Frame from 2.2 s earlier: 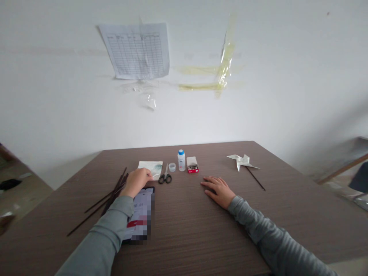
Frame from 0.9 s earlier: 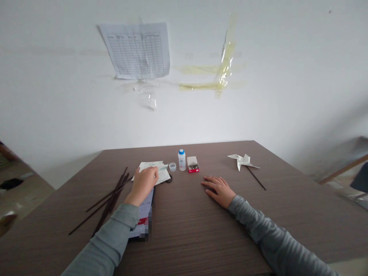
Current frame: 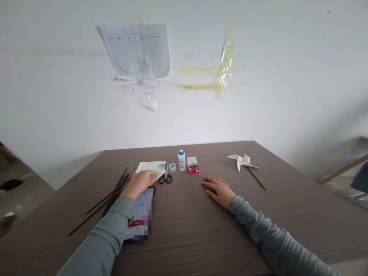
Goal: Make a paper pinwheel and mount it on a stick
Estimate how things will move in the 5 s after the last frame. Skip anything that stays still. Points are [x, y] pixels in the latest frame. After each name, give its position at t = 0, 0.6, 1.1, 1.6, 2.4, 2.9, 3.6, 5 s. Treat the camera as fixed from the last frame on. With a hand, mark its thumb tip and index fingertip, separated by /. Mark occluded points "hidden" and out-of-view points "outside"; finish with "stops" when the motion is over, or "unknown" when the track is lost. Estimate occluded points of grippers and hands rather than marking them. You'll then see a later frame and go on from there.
square sheet of patterned paper: [154, 170] [150, 168] [152, 166] [159, 175] [168, 188] [186, 192] [191, 194] [191, 193]
left hand: [154, 178]/[156, 177] [148, 176]/[150, 180] [148, 171]/[151, 174] [159, 186]/[162, 191] [175, 200]/[179, 204] [190, 213]/[197, 204] [187, 212]/[194, 205] [185, 203]/[186, 190]
right hand: [205, 192]/[198, 185] [204, 192]/[198, 185] [204, 192]/[198, 185] [205, 192]/[198, 185] [205, 191]/[199, 184] [205, 191]/[198, 183] [201, 200]/[192, 190] [197, 203]/[193, 184]

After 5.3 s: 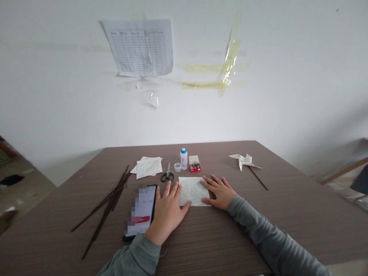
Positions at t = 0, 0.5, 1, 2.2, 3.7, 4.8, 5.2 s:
left hand: [186, 201]/[185, 187] [178, 195]/[186, 189] [186, 201]/[187, 188] [185, 199]/[179, 186] [180, 194]/[186, 191] stops
right hand: [201, 201]/[197, 182] [202, 197]/[194, 186] [199, 201]/[189, 188] [205, 195]/[200, 182] [206, 186]/[204, 189] [206, 188]/[201, 186] [207, 188]/[201, 186]

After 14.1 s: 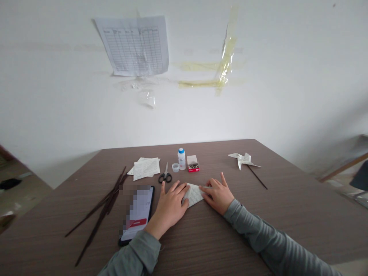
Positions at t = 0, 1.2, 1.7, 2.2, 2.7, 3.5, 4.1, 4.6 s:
right hand: [204, 193]/[197, 188] [198, 196]/[198, 188] [207, 192]/[205, 183] [216, 189]/[209, 176] [208, 189]/[209, 179] [220, 190]/[209, 177] [215, 188]/[207, 181] [221, 190]/[207, 183]

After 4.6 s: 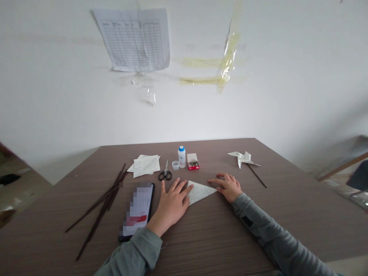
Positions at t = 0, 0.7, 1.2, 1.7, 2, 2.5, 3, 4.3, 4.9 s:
left hand: [184, 195]/[193, 186] [194, 195]/[193, 188] [186, 197]/[188, 191] [177, 198]/[184, 193] [173, 200]/[181, 196] [165, 198]/[176, 190] [189, 198]/[195, 193] [174, 204]/[181, 198] [169, 204]/[179, 193]
right hand: [221, 188]/[207, 180] [203, 196]/[201, 190] [203, 196]/[202, 191] [203, 197]/[202, 191] [203, 197]/[202, 191] [203, 197]/[201, 190] [202, 197]/[197, 188] [213, 197]/[204, 186] [214, 196]/[205, 190]

